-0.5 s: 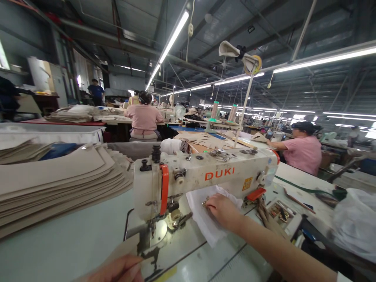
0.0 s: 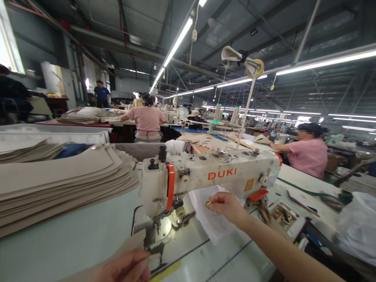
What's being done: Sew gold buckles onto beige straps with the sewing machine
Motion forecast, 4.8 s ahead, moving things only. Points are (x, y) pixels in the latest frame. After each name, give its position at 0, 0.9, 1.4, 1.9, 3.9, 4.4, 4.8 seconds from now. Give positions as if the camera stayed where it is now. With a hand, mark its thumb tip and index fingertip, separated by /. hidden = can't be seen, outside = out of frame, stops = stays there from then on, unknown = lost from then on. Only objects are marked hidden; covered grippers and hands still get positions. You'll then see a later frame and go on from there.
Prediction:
gold buckle: (208, 203) (143, 264) (148, 259) (148, 264) (140, 272) (140, 275) hidden
short beige strap: hidden (142, 261) (147, 259) (146, 264) (141, 275) (137, 278) (139, 274)
right hand: (208, 207)/(211, 207) (142, 263)/(145, 264) (148, 262)/(149, 265) unknown

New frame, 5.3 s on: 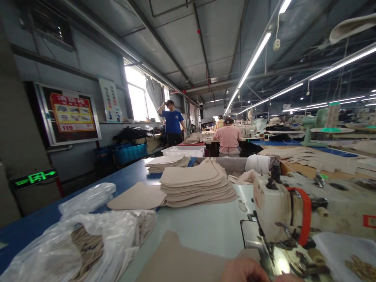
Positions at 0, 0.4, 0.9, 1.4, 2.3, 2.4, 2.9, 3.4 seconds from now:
gold buckle: hidden hidden (272, 277) (271, 276) (256, 266) (256, 266) hidden hidden
short beige strap: outside outside (273, 281) (270, 278) (259, 263) (259, 263) (263, 260) hidden
large beige fabric panel: (189, 266) (189, 266) (189, 266) (189, 266) (198, 279) (198, 281) outside outside

